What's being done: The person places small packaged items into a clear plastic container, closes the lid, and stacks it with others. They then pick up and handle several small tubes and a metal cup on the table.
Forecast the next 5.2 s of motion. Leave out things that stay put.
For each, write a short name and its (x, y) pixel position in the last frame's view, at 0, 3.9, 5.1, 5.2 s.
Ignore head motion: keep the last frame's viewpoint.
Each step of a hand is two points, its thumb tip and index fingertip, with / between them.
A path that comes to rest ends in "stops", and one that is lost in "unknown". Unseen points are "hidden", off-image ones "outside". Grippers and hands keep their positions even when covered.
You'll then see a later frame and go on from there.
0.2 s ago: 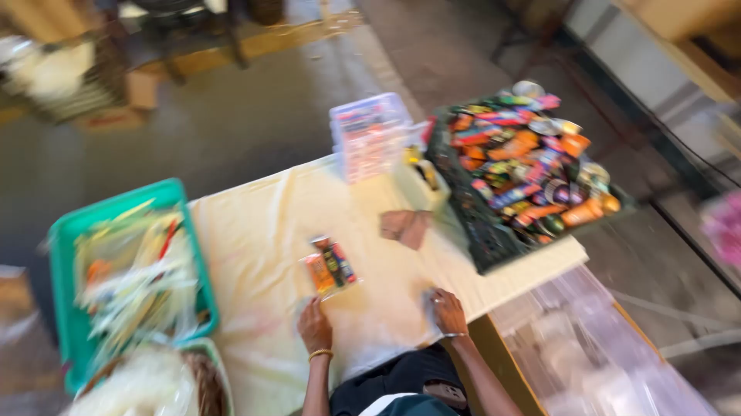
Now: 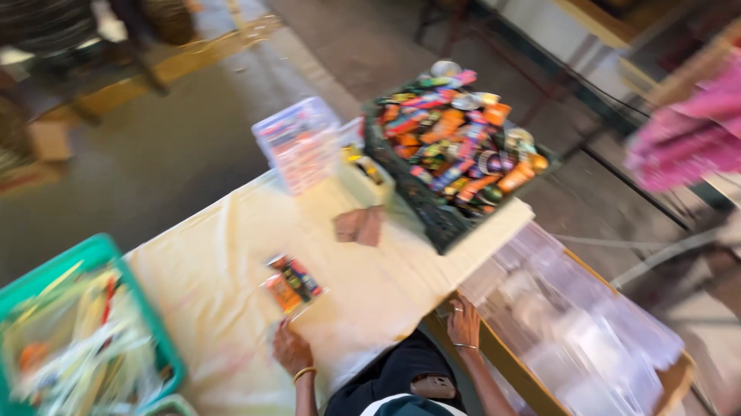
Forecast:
clear plastic hinged container: hidden (549, 271) (310, 310) (310, 310)
left hand: (292, 330)/(288, 317) (328, 327)/(306, 310) (306, 340)/(289, 315) (310, 345)/(290, 315)
right hand: (449, 312)/(451, 301) (495, 304)/(478, 309) (337, 286)/(342, 279) (339, 286)/(344, 279)

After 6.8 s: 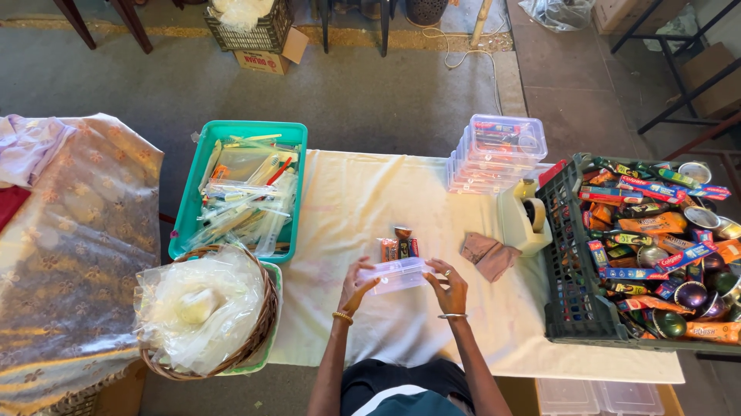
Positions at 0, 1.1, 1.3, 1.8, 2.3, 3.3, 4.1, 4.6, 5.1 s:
clear plastic hinged container: (396, 275) (406, 290) (406, 279) (349, 259) (365, 286) (391, 260) stops
clear pouch of small toiletries: (397, 248) (397, 248) (397, 248) (397, 248) (415, 262) (390, 267) stops
left hand: (378, 278)/(372, 269) (390, 285)/(378, 258) (393, 292)/(389, 268) (333, 262)/(324, 264) (346, 273)/(340, 279) (368, 281)/(360, 261) (378, 288)/(384, 264) (376, 287)/(379, 262) (373, 276)/(378, 258)
right hand: (424, 273)/(429, 259) (455, 258)/(454, 258) (448, 251)/(443, 253) (394, 274)/(390, 284) (430, 271)/(430, 275) (417, 266)/(415, 265) (405, 274)/(415, 264) (406, 286)/(399, 258) (406, 274)/(403, 255)

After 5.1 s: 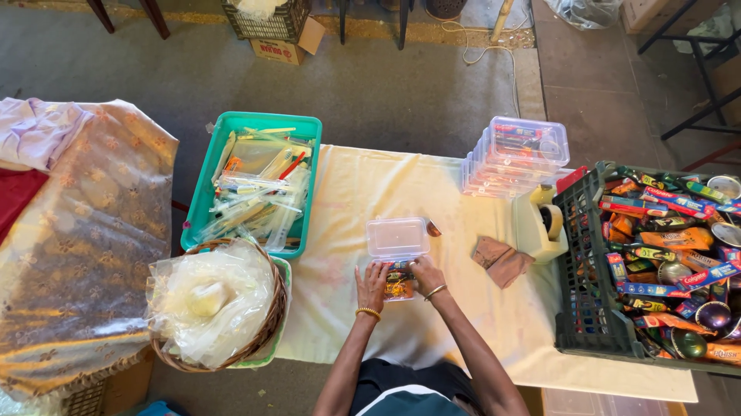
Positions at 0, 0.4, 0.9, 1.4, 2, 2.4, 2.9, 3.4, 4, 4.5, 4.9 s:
clear pouch of small toiletries: (398, 280) (391, 270) (395, 272) (390, 275) (391, 273) (392, 275) (393, 274) (393, 265) (391, 273) (393, 262) (391, 261)
small gold metal cup: (433, 229) (426, 212) (457, 233) (439, 259) (422, 287) (424, 287) (426, 287) (421, 278) (421, 278) (420, 269) (417, 267)
left hand: (380, 281)/(386, 263) (405, 293)/(410, 289) (403, 298)/(422, 294) (404, 296)/(414, 294) (411, 293)/(410, 272) (421, 303)/(424, 278) (415, 298)/(425, 279) (414, 292)/(425, 272) (426, 304)/(428, 291) (372, 264)/(361, 255) (373, 265)/(365, 258)
right hand: (414, 280)/(411, 261) (430, 230)/(421, 219) (457, 248)/(456, 240) (436, 265)/(446, 261) (423, 282)/(431, 280) (422, 281)/(437, 274) (441, 235)/(440, 234) (446, 232)/(435, 239) (431, 242)/(427, 243) (426, 269)/(435, 265) (426, 272)/(433, 270)

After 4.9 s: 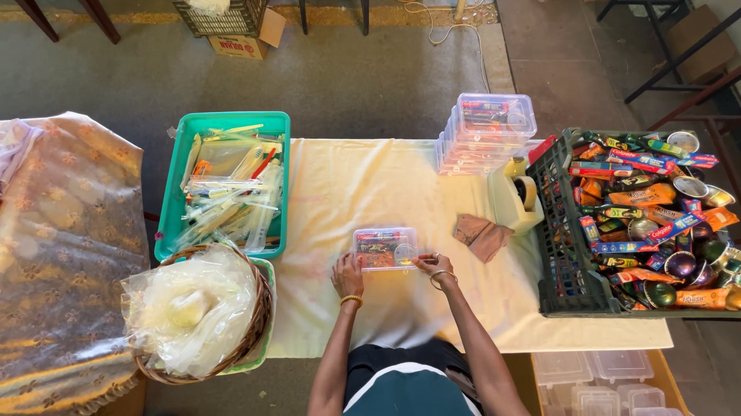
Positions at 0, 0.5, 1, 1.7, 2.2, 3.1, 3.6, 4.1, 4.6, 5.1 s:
clear plastic hinged container: (386, 248) (390, 240) (434, 150) (488, 107) (492, 105) (500, 92) stops
clear pouch of small toiletries: (377, 251) (383, 241) (423, 153) (478, 107) (481, 106) (489, 90) stops
small gold metal cup: (404, 254) (408, 249) (460, 155) (514, 112) (519, 106) hidden hidden hidden hidden hidden
dark green bottle-shaped sachet: hidden hidden hidden hidden hidden hidden hidden (435, 230) (444, 252) (444, 252)
left hand: (360, 257)/(351, 251) (375, 254)/(357, 239) (407, 179)/(397, 167) (464, 119)/(451, 119) (468, 118)/(453, 119) (406, 257)/(409, 259) stops
right hand: (413, 258)/(420, 256) (420, 254)/(420, 262) (429, 260)/(424, 265) (423, 265)/(422, 267) (423, 265)/(423, 268) (600, 182)/(594, 172) (608, 172)/(606, 161) (431, 241)/(436, 234) (583, 175)/(576, 166) (584, 181)/(582, 181)

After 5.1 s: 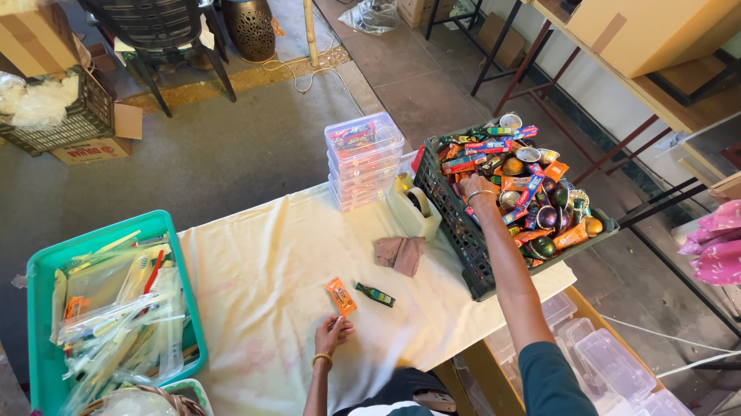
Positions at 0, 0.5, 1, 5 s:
small silver metal cup: hidden hidden (445, 196) (392, 270)
right hand: (468, 185)/(466, 186) (467, 202)/(465, 187) (443, 203)/(446, 199) (451, 199)/(448, 194)

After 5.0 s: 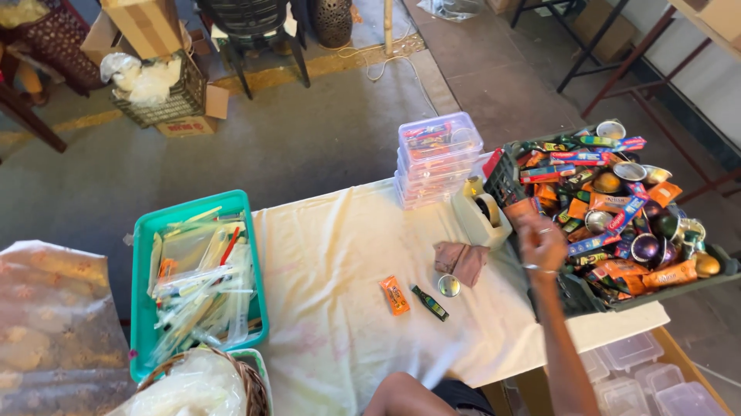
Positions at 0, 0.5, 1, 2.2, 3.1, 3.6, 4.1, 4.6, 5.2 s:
small blue toothpaste pack: (593, 243) (576, 251) (488, 258) (374, 287) (369, 303) stops
brown cloth: (461, 260) (461, 260) (461, 260) (458, 261) (415, 289) (426, 307) (417, 303) (417, 319) (404, 307)
long orange sachet: (523, 214) (576, 229) stops
right hand: (528, 224)/(525, 219) (588, 259)/(572, 242) (488, 265)/(491, 253) (462, 263)/(491, 265) (428, 290)/(431, 275) (423, 287)/(427, 285) (420, 296)/(421, 292) (428, 287)/(431, 286) (409, 313)/(414, 288)

